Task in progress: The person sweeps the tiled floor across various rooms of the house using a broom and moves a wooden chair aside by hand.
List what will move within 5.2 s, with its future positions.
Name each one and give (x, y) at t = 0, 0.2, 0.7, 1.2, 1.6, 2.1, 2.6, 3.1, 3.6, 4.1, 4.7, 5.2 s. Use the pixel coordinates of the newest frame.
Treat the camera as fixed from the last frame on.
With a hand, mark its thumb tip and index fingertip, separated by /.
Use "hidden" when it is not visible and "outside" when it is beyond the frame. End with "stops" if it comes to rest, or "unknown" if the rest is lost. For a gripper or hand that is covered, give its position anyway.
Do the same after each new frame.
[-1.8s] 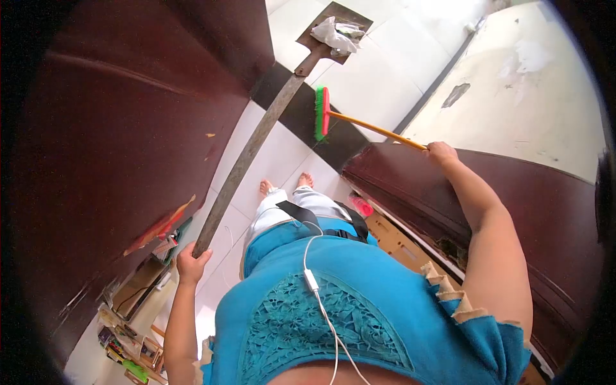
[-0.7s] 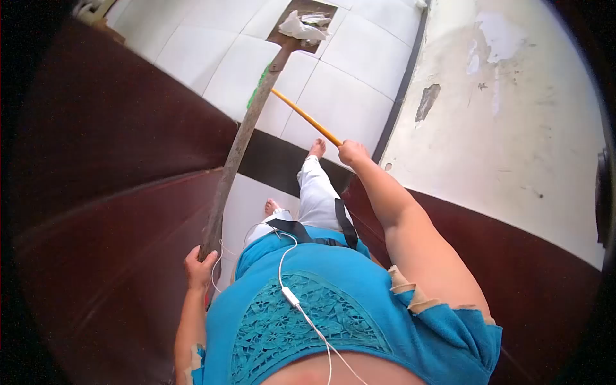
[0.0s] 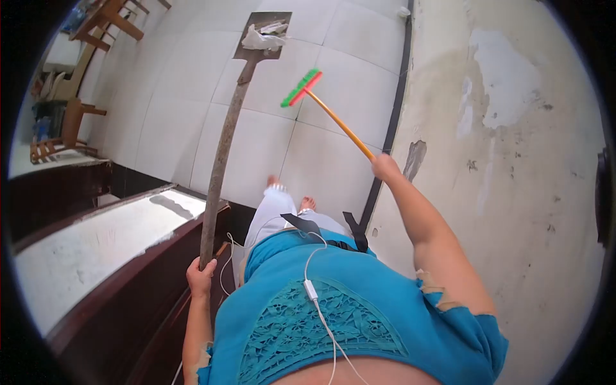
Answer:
wooden-handled metal shovel: (229, 127) (231, 87) (240, 21) outside outside outside outside outside outside outside outside (304, 4)
green and red broom with orange handle: (334, 116) (330, 78) (361, 55) (361, 24) (359, 7) outside (385, 14) (381, 34) (322, 26) (278, 75) (238, 118) (272, 182)
crumpled white paper litter: (264, 38) (269, 11) outside outside outside outside outside outside outside outside (375, 17) (381, 34)
left hand: (214, 262)/(211, 264) (207, 215)/(204, 217) (213, 100)/(210, 105) (258, 8)/(255, 9) outside outside outside outside outside outside outside outside
right hand: (373, 162)/(377, 166) (359, 111)/(364, 119) (406, 91)/(407, 97) (404, 48)/(405, 53) (406, 28)/(407, 32) outside/(357, 1) (393, 29)/(392, 36) (368, 43)/(365, 51) (272, 31)/(266, 40) (229, 101)/(227, 109) (178, 120)/(173, 119) (240, 166)/(234, 164)

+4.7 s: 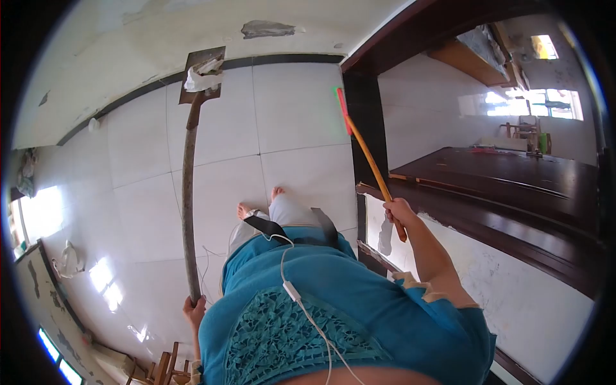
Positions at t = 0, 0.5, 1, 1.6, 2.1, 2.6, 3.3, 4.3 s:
wooden-handled metal shovel: (188, 168) (204, 157) (208, 163) (196, 182) (152, 220) (129, 215) (102, 208) (93, 230)
green and red broom with orange handle: (367, 154) (386, 123) (387, 125) (327, 116) (326, 140) (242, 115) (227, 131) (144, 168)
crumpled white paper litter: (202, 77) (225, 66) (216, 69) (185, 87) (128, 132) (103, 138) (80, 137) (72, 168)
left hand: (201, 297)/(200, 301) (219, 290)/(218, 295) (240, 296)/(240, 300) (246, 306)/(248, 310) (205, 326)/(205, 329) (182, 317)/(183, 321) (147, 304)/(148, 307) (126, 317)/(127, 319)
right hand: (385, 205)/(386, 209) (381, 152)/(383, 156) (398, 164)/(402, 168) (331, 148)/(330, 151) (329, 164)/(333, 164) (254, 126)/(261, 128) (261, 174)/(265, 174) (159, 187)/(158, 195)

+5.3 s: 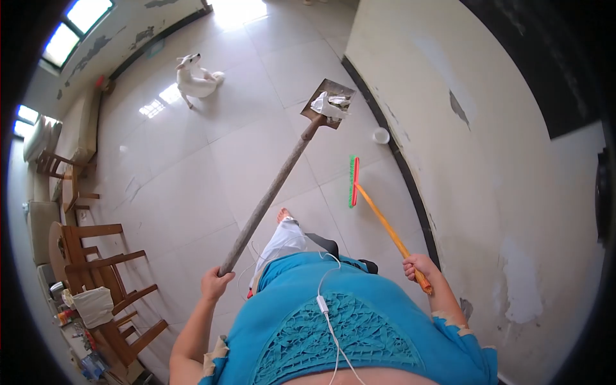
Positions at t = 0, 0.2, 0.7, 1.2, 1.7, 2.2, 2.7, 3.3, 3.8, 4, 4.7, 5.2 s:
wooden-handled metal shovel: (281, 177) (250, 139) (226, 60) (212, 21) outside outside outside outside outside outside outside outside
green and red broom with orange handle: (384, 222) (360, 174) (322, 68) (288, 4) outside outside outside outside outside outside outside outside
crumpled white paper litter: (329, 105) (291, 71) (255, 15) outside outside outside outside outside outside outside outside outside
left hand: (231, 276)/(226, 275) (203, 233)/(199, 233) (187, 120)/(185, 126) (181, 55)/(179, 61) (187, 8)/(185, 11) outside outside outside outside outside outside outside
right hand: (404, 262)/(411, 264) (385, 218)/(391, 218) (342, 87)/(347, 86) (303, 8)/(306, 5) outside outside outside outside outside outside outside outside

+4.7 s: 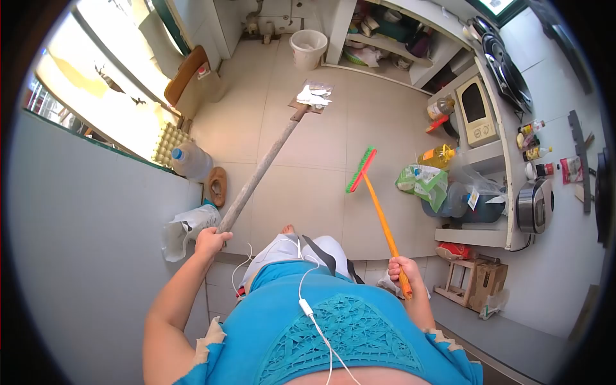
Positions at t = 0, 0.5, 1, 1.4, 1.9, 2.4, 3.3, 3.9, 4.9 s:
wooden-handled metal shovel: (266, 164) (289, 48) (292, 20) (291, 23) (393, 112) (425, 271) outside outside outside
green and red broom with orange handle: (382, 219) (390, 111) (385, 74) (383, 83) (396, 206) (336, 329) (255, 359) outside outside
crumpled white paper litter: (314, 95) (327, 9) (306, 45) (306, 45) (306, 45) hidden hidden hidden hidden
left hand: (229, 236)/(225, 240) (273, 74)/(268, 75) (267, 36)/(262, 37) (243, 17)/(236, 19) (359, 53)/(353, 45) (449, 207)/(451, 202) outside outside outside
right hand: (393, 259)/(398, 264) (407, 139)/(411, 141) (404, 96)/(408, 98) (385, 102)/(389, 105) (365, 219)/(361, 222) (317, 309)/(312, 305) (253, 349)/(252, 349) outside outside

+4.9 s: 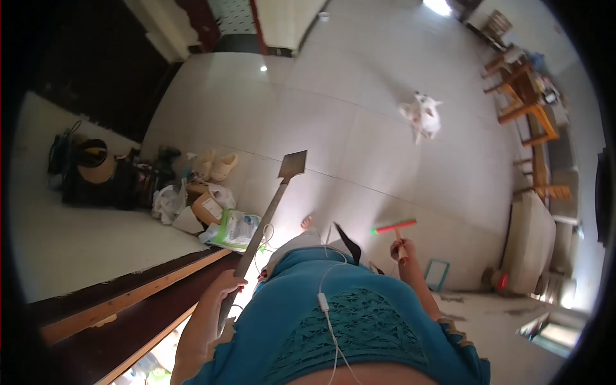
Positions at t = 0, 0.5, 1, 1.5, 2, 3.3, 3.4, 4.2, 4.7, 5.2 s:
wooden-handled metal shovel: (262, 229) (278, 139) (291, 64) (305, 31) (334, 11) outside outside outside outside outside
green and red broom with orange handle: (398, 237) (382, 115) (372, 44) (362, 26) outside outside outside outside outside outside
left hand: (248, 284)/(245, 283) (274, 181)/(269, 185) (287, 87)/(283, 90) (303, 35)/(302, 37) (350, 9)/(350, 11) outside outside outside outside outside
right hand: (400, 238)/(401, 241) (387, 114)/(390, 115) (381, 54)/(382, 55) (375, 29)/(377, 32) (377, 2)/(379, 2) outside outside outside outside outside

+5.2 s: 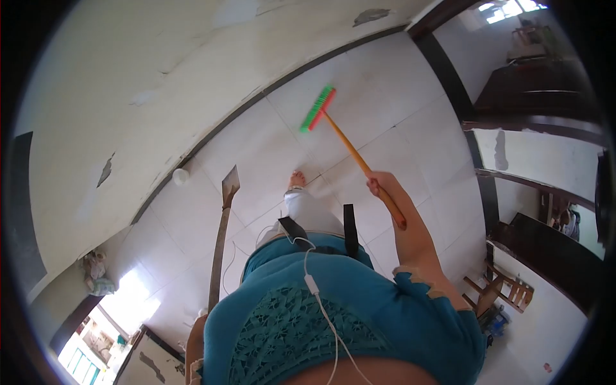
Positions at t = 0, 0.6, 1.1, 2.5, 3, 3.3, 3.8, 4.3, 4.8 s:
wooden-handled metal shovel: (218, 245) (257, 244) (323, 180) (419, 42) (447, 21) (466, 11) outside outside outside
green and red broom with orange handle: (356, 156) (356, 148) (457, 131) (473, 58) (482, 66) (490, 90) (499, 72) (502, 69) (502, 66)
left hand: (223, 318)/(219, 317) (261, 318)/(252, 316) (333, 255)/(315, 258) (439, 48)/(426, 40) (451, 10)/(443, 2) (467, 3)/outside outside outside outside
right hand: (368, 174)/(372, 178) (369, 165)/(377, 169) (463, 148)/(464, 152) (479, 70)/(481, 74) (487, 79)/(488, 81) (494, 102)/(493, 104) (503, 86)/(503, 87) (507, 81)/(507, 83) (508, 76)/(508, 78)

